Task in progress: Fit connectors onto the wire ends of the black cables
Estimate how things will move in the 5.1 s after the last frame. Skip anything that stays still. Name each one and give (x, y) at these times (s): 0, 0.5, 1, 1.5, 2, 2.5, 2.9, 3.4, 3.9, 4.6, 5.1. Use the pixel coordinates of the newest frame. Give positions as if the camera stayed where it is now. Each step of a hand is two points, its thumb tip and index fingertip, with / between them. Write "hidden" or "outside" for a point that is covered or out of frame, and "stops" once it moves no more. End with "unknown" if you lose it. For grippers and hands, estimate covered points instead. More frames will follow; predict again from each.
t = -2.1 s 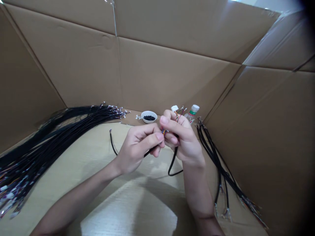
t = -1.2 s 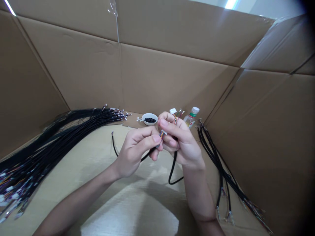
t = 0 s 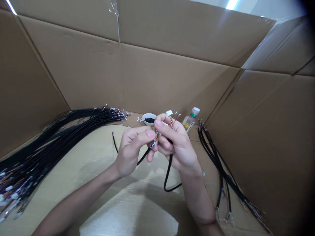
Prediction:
black cable with white connector: (134, 165) (134, 165) (130, 160) (131, 158) (127, 158) (125, 169) stops
black cable with white connector: (165, 186) (165, 186) (159, 188) (154, 183) (155, 179) (155, 171) (153, 177) (150, 178) (154, 177) (156, 169) (160, 168)
left hand: (156, 131)/(158, 151) (155, 131)/(156, 151) (144, 117)/(142, 137) (141, 115)/(145, 133) (138, 116)/(145, 134) (136, 115)/(141, 111) (143, 125)/(145, 130) (141, 121)/(143, 113) (138, 120)/(135, 125) (142, 120)/(143, 122) (139, 129)/(140, 131)
right hand: (155, 119)/(156, 129) (156, 118)/(157, 127) (169, 114)/(157, 121) (157, 115)/(149, 127) (160, 114)/(163, 119) (151, 126)/(159, 129) (148, 128)/(152, 130) (146, 125)/(147, 127) (146, 123)/(146, 124) (147, 127)/(144, 127) (147, 132)/(144, 132)

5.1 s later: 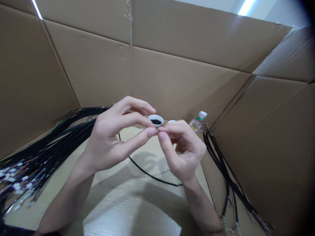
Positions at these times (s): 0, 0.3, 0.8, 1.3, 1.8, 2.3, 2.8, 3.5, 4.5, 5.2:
black cable with white connector: (175, 170) (172, 172) (169, 168) (163, 170) (165, 174) (164, 175) (165, 167) (162, 163) (164, 170) (159, 163)
left hand: (153, 130)/(155, 132) (154, 131)/(156, 134) (156, 124)/(157, 134) (158, 126)/(156, 140) (158, 131)/(158, 145) (158, 130)/(158, 144) (162, 131)/(158, 141) (161, 130)/(157, 139) (158, 128)/(157, 128) (156, 123)/(156, 123)
right hand: (160, 133)/(158, 134) (159, 131)/(161, 135) (162, 127)/(165, 133) (166, 132)/(165, 139) (164, 136)/(164, 145) (164, 135)/(164, 143) (165, 132)/(161, 139) (166, 132)/(158, 137) (158, 130)/(160, 135) (160, 128)/(158, 128)

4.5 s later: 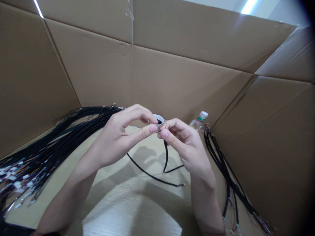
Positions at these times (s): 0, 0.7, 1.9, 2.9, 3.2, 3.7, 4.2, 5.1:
black cable with white connector: (164, 170) (160, 163) (163, 170) (164, 164) (165, 172) (166, 174) (167, 175) (161, 162)
left hand: (159, 127)/(158, 128) (157, 123)/(157, 123) (157, 130)/(157, 130) (162, 125)/(158, 137) (168, 131)/(165, 140) (171, 133)/(169, 142) (172, 133)/(172, 142) (166, 126)/(169, 118)
right hand: (159, 130)/(161, 135) (161, 128)/(159, 128) (158, 129)/(159, 136) (167, 129)/(168, 138) (168, 133)/(172, 143) (171, 136)/(175, 146) (173, 137)/(179, 146) (168, 128)/(171, 137)

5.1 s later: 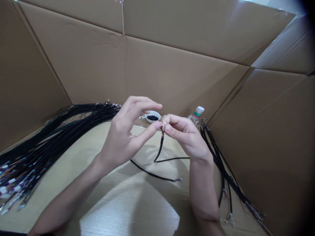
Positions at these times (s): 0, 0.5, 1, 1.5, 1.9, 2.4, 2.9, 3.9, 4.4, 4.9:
black cable with white connector: (155, 161) (156, 163) (158, 167) (163, 178) (164, 183) (151, 161) (161, 169) (158, 160) (160, 165) (162, 173)
left hand: (160, 123)/(163, 114) (150, 123)/(152, 125) (153, 124)/(155, 122) (157, 131)/(160, 128) (156, 133)/(162, 132) (152, 125)/(152, 127) (148, 115)/(149, 116) (144, 112)/(145, 115) (146, 114)/(149, 120) (147, 118)/(144, 123)
right hand: (162, 125)/(165, 134) (155, 127)/(158, 133) (154, 126)/(160, 135) (162, 132)/(167, 141) (159, 133)/(163, 141) (157, 122)/(154, 123) (148, 121)/(149, 130) (156, 120)/(164, 118) (154, 120)/(150, 118) (152, 118)/(151, 124)

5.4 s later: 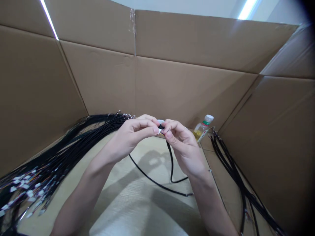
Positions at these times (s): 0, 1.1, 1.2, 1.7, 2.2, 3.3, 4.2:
black cable with white connector: (172, 180) (166, 178) (168, 180) (170, 177) (171, 178) (169, 170) (170, 173)
left hand: (159, 129)/(160, 138) (162, 138)/(163, 149) (164, 139)/(166, 150) (165, 135)/(168, 145) (167, 132)/(167, 143) (163, 121)/(166, 127) (165, 123)/(166, 132)
right hand: (164, 130)/(165, 136) (166, 142)/(169, 151) (166, 143)/(171, 152) (167, 139)/(172, 151) (168, 138)/(173, 147) (177, 121)/(176, 121) (172, 127)/(171, 136)

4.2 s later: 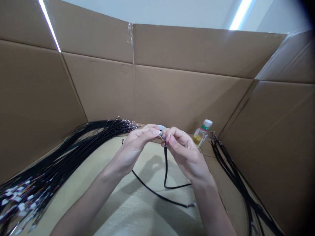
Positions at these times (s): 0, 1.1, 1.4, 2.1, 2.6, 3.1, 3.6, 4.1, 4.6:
black cable with white connector: (165, 185) (159, 181) (157, 180) (159, 182) (158, 186) (156, 190) (161, 195) (162, 203) (159, 205)
left hand: (161, 130)/(162, 140) (154, 140)/(157, 143) (153, 141)/(160, 144) (155, 141)/(158, 141) (154, 142)/(153, 148) (146, 145)/(149, 150) (150, 136)/(151, 142) (153, 142)/(155, 152) (155, 141)/(156, 151)
right hand: (167, 135)/(167, 145) (159, 143)/(158, 146) (158, 146)/(158, 149) (163, 144)/(162, 148) (161, 143)/(160, 150) (152, 150)/(154, 155) (159, 145)/(163, 156) (160, 149)/(164, 156) (163, 146)/(163, 153)

